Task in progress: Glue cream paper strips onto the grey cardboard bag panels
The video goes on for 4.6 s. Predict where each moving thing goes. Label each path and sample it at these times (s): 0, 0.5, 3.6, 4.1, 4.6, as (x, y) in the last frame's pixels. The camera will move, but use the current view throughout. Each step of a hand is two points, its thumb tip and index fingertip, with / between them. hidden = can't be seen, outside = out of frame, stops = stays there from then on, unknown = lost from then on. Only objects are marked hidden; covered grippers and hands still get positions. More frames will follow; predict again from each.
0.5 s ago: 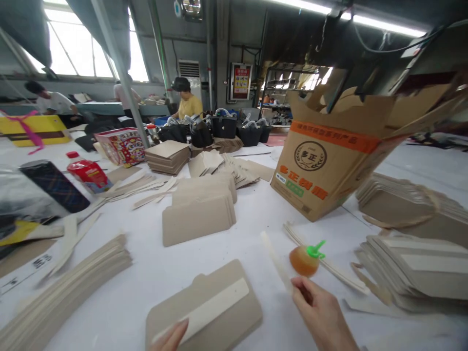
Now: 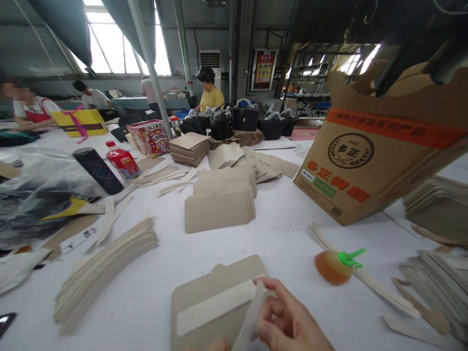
grey cardboard panel with tab: (218, 307) (218, 307) (218, 307) (219, 288) (222, 275)
cream paper strip: (216, 306) (216, 306) (216, 306) (219, 293) hidden
narrow cream paper strip: (249, 318) (221, 289) (219, 274) (215, 278) (224, 276)
right hand: (257, 320)/(249, 302) (256, 263)/(262, 276) (255, 266)/(239, 263) (262, 267)/(247, 255) unknown

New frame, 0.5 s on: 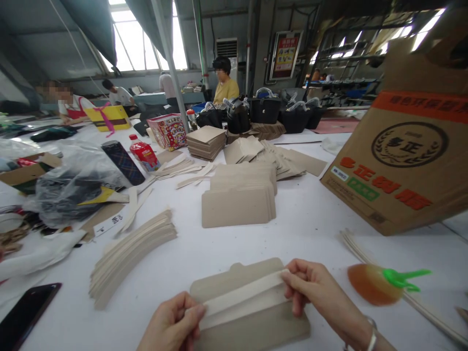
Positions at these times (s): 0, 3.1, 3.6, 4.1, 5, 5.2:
grey cardboard panel with tab: (249, 310) (249, 310) (238, 290) (240, 275) stops
cream paper strip: (245, 309) (245, 309) (239, 295) hidden hidden hidden
narrow cream paper strip: (243, 293) (238, 275) (235, 280) (245, 279) stops
right hand: (280, 269)/(286, 284) (276, 270)/(258, 264) (285, 272)/(268, 258) unknown

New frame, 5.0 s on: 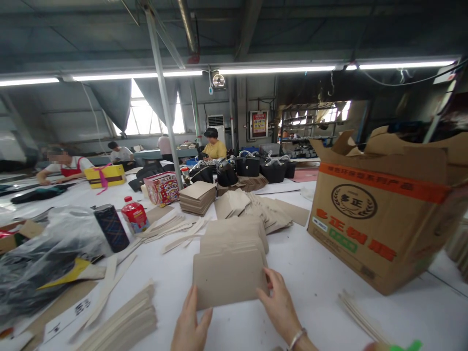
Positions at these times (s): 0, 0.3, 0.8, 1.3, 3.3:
plain grey cardboard panel: (228, 278) (230, 277) (241, 279) (250, 285) outside
left hand: (204, 306)/(195, 287) (210, 313)/(199, 288) (222, 281)/(227, 288) (232, 290)/(237, 277) outside
right hand: (262, 288)/(261, 271) (262, 288)/(263, 271) (266, 277)/(272, 264) (286, 289)/(274, 279) outside

